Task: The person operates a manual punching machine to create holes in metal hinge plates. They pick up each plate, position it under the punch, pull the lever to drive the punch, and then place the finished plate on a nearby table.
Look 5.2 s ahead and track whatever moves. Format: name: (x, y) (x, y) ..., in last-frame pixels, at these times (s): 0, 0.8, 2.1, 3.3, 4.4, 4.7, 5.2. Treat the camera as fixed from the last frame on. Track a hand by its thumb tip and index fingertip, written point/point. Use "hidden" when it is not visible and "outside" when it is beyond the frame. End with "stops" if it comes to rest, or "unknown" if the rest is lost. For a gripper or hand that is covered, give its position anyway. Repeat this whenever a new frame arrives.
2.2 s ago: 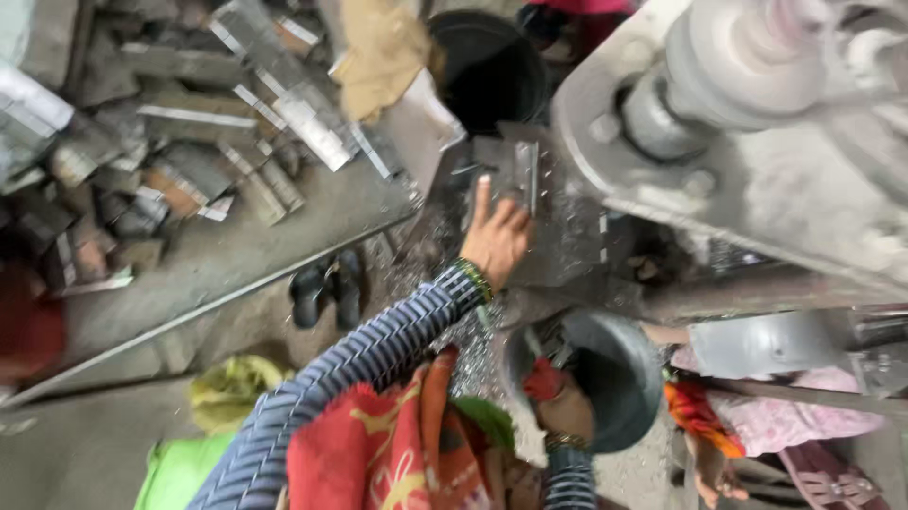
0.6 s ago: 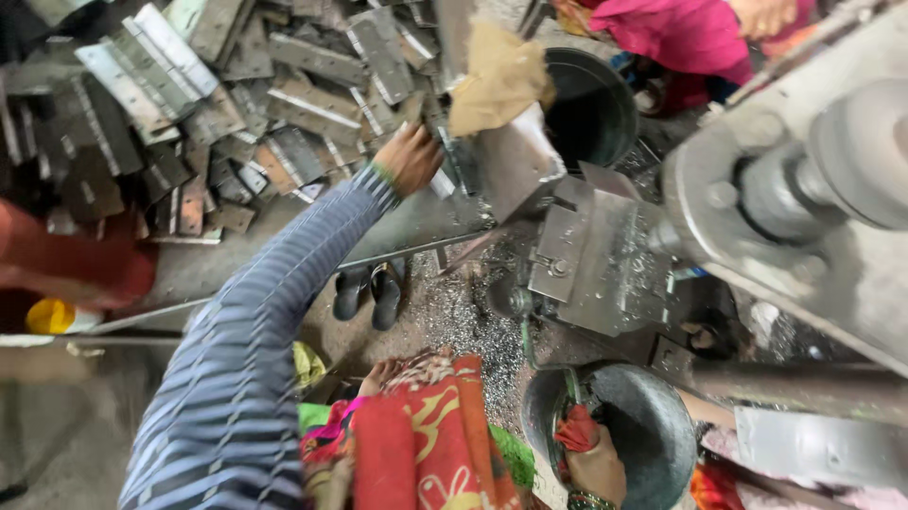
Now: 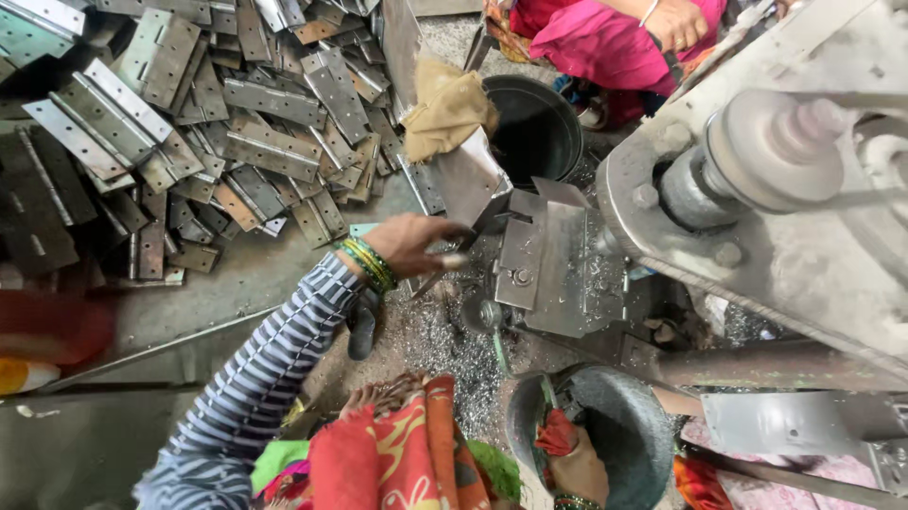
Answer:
shiny steel hinge: (390, 235) (399, 232) (370, 241) (497, 298) (420, 300) (421, 291) (360, 222)
left hand: (462, 261)/(471, 232) (391, 250)/(397, 219) (354, 260)/(346, 232) (494, 313)/(502, 296) (415, 315)/(424, 298) (411, 313)/(426, 291) (386, 244)/(372, 216)
right hand: (548, 435)/(567, 431) (548, 435)/(563, 431) (550, 437)/(567, 434) (546, 433)/(566, 442) (479, 467)/(474, 466) (482, 453)/(479, 448) (498, 409)/(494, 411)

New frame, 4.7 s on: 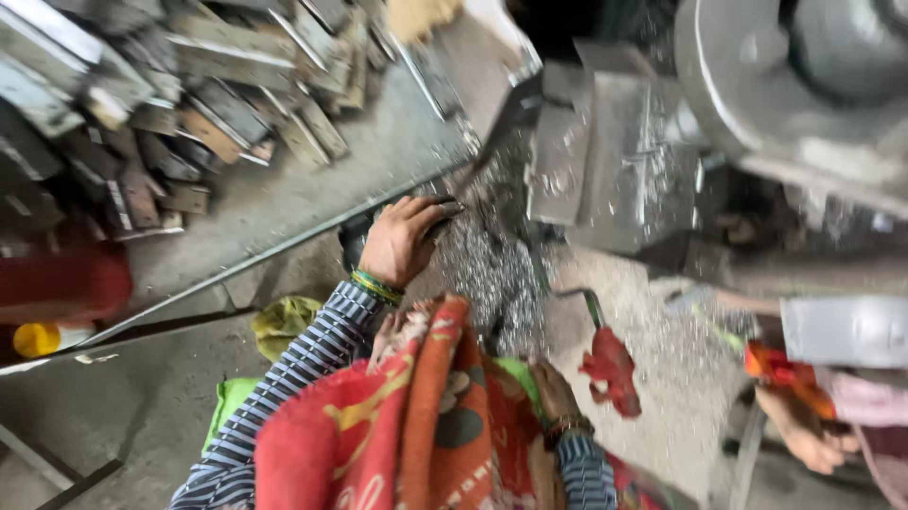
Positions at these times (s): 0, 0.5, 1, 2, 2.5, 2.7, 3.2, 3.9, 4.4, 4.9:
bent lever with red cloth grip: (610, 366) (610, 366) (609, 351) (606, 362) (607, 342) (606, 346) (606, 355) (605, 358) stops
shiny steel hinge: (441, 214) (372, 133) (327, 135) (599, 31) hidden hidden hidden hidden hidden hidden
brownish steel hinge: (234, 50) (234, 50) (234, 50) (234, 50) (234, 50) (240, 63) (317, 155) (312, 192) (593, 180) (603, 225)
left hand: (438, 234)/(452, 208) (404, 155)/(383, 123) (371, 151)/(325, 115) (603, 48)/(614, 12) (387, 147)/(384, 128) (286, 69)/(282, 9) (341, 164)/(332, 129) (318, 204)/(305, 189) (564, 235)/(575, 210) (564, 258)/(603, 217)
right hand: (527, 361)/(524, 354) (542, 319)/(538, 319) (607, 298)/(595, 294) (614, 333)/(623, 328) (597, 289)/(594, 282) (604, 301)/(603, 293) (614, 332)/(618, 322) (607, 344)/(618, 338) (601, 343)/(613, 338) (598, 344)/(612, 338)

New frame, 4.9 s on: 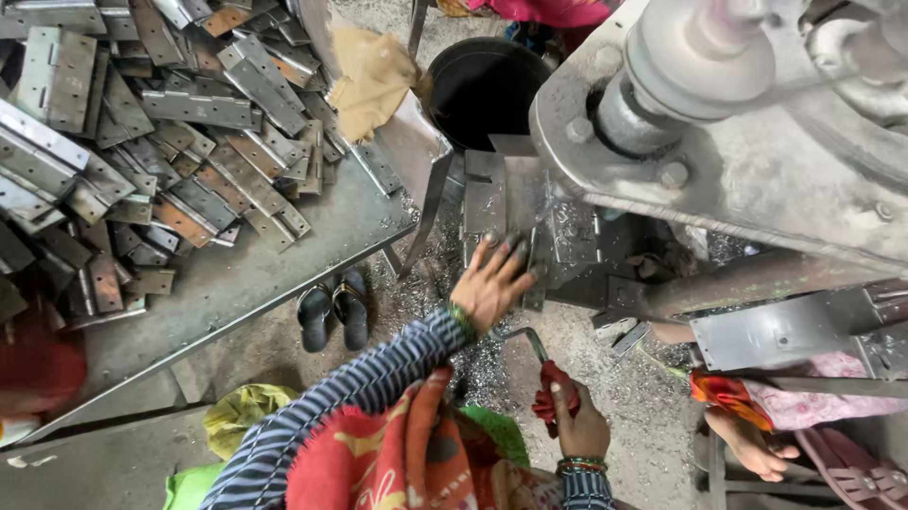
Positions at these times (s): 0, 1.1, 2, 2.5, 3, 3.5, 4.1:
brownish steel hinge: (532, 269) (530, 251) (526, 243) (527, 228) (526, 226) (529, 209) (524, 185)
left hand: (510, 307)/(536, 267) (526, 302)/(522, 245) (532, 286)/(525, 235) (530, 268)/(520, 227) (526, 272)/(522, 232) (531, 251)/(524, 209) (525, 235)/(522, 180)
right hand: (555, 387)/(568, 381) (542, 391)/(569, 388) (544, 393)/(556, 392) (540, 389)/(558, 387) (531, 388)/(548, 385) stops

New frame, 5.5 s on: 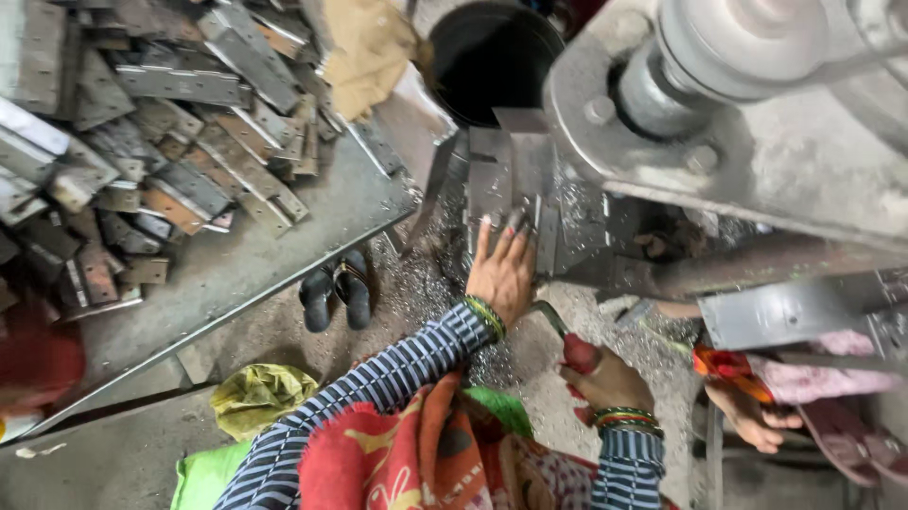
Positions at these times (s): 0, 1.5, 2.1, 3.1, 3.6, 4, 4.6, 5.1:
bent lever with red cloth grip: (579, 356) (561, 369) (572, 365) (581, 353) (577, 359) (568, 362) (585, 344) (562, 364)
brownish steel hinge: (536, 237) (532, 205) (538, 184) (534, 169) (534, 169) (528, 149) (532, 171) (536, 166)
left hand: (538, 289)/(529, 232) (534, 252)/(526, 207) (546, 230)/(531, 182) (517, 228)/(516, 202) (519, 224)/(517, 194) (521, 224)/(518, 189) (531, 240)/(527, 199) (535, 229)/(532, 186)
right hand: (558, 370)/(574, 366) (545, 375)/(561, 366) (549, 374)/(569, 354) (561, 366)/(594, 351) (557, 372)/(580, 364) (553, 376)/(568, 358) (565, 360)/(605, 342) (546, 373)/(572, 357)

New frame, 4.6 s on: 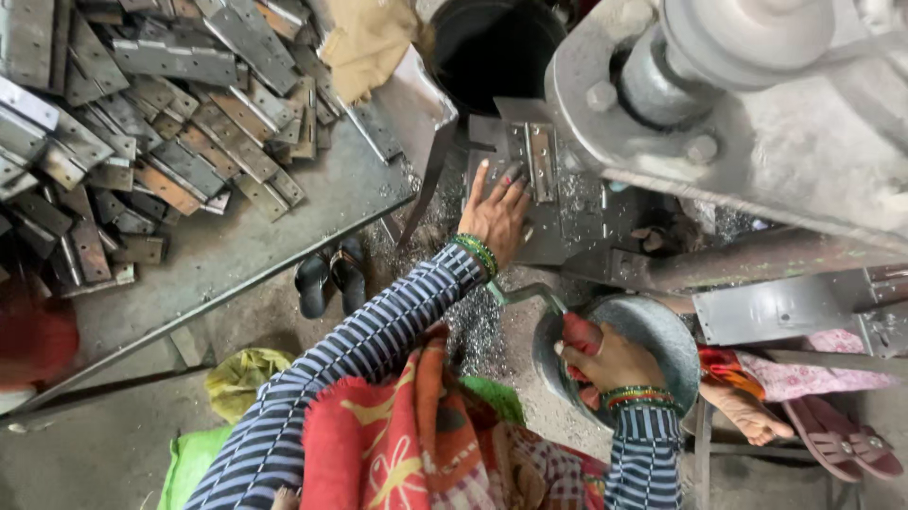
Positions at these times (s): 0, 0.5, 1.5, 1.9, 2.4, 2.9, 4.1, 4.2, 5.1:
bent lever with red cloth grip: (579, 336) (555, 355) (571, 351) (560, 353) (549, 355) (575, 349) (585, 342) stops
brownish steel hinge: (532, 162) (535, 157) (534, 157) (534, 150) (534, 150) (534, 142) hidden hidden hidden
tarnished steel hinge: (234, 142) (234, 142) (234, 142) (234, 142) (234, 142) (234, 142) (250, 160) (267, 183) (302, 202)
left hand: (528, 231)/(526, 190) (533, 220)/(531, 177) (523, 215)/(521, 189) (527, 222)/(530, 184) (526, 224)/(526, 191) (538, 219)/(539, 182) (287, 205)/(256, 193) (285, 234)/(260, 215) (297, 225)/(282, 205)
right hand: (558, 351)/(598, 335) (539, 364)/(565, 349) (554, 364)/(575, 355) (542, 362)/(561, 347) (531, 360)/(548, 352) (557, 363)/(583, 350) (566, 357)/(599, 345) (567, 358)/(600, 344) (561, 362)/(598, 348)

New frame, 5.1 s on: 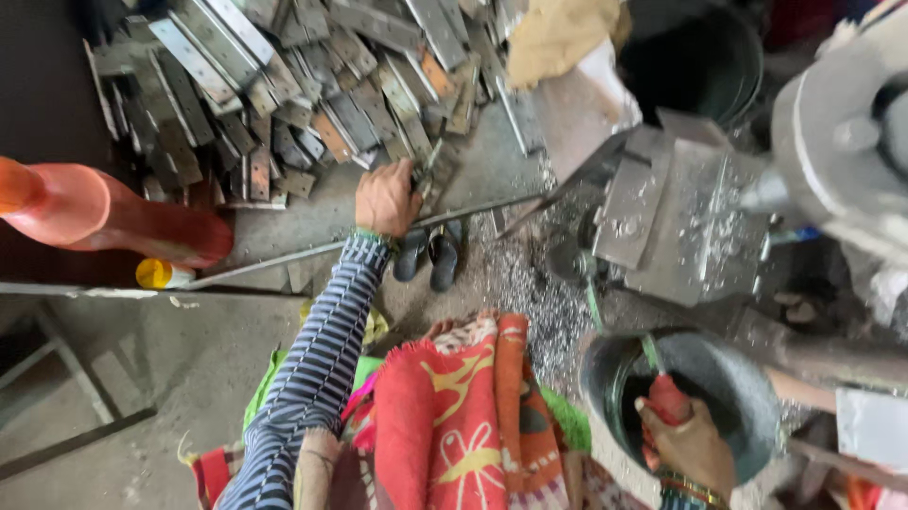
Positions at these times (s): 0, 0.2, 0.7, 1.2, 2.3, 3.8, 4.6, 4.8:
bent lever with red cloth grip: (667, 399) (665, 405) (659, 409) (663, 411) (647, 402) (655, 403) (628, 399) (637, 401)
tarnished steel hinge: (431, 173) (434, 173) (427, 163) (421, 135) (648, 238) (667, 227) (680, 203) (678, 200)
left hand: (417, 192)/(410, 170) (426, 208)/(413, 167) (416, 188)/(409, 169) (414, 173)/(400, 157) (635, 253)/(626, 218) (643, 279)/(652, 235) (652, 249)/(671, 211) (647, 244)/(668, 206)
right hand: (638, 407)/(685, 408) (638, 410)/(679, 413) (632, 410)/(673, 415) (634, 412)/(675, 415) (624, 403)/(661, 405) (632, 410)/(658, 417) (610, 395)/(635, 393) (621, 409)/(643, 407)

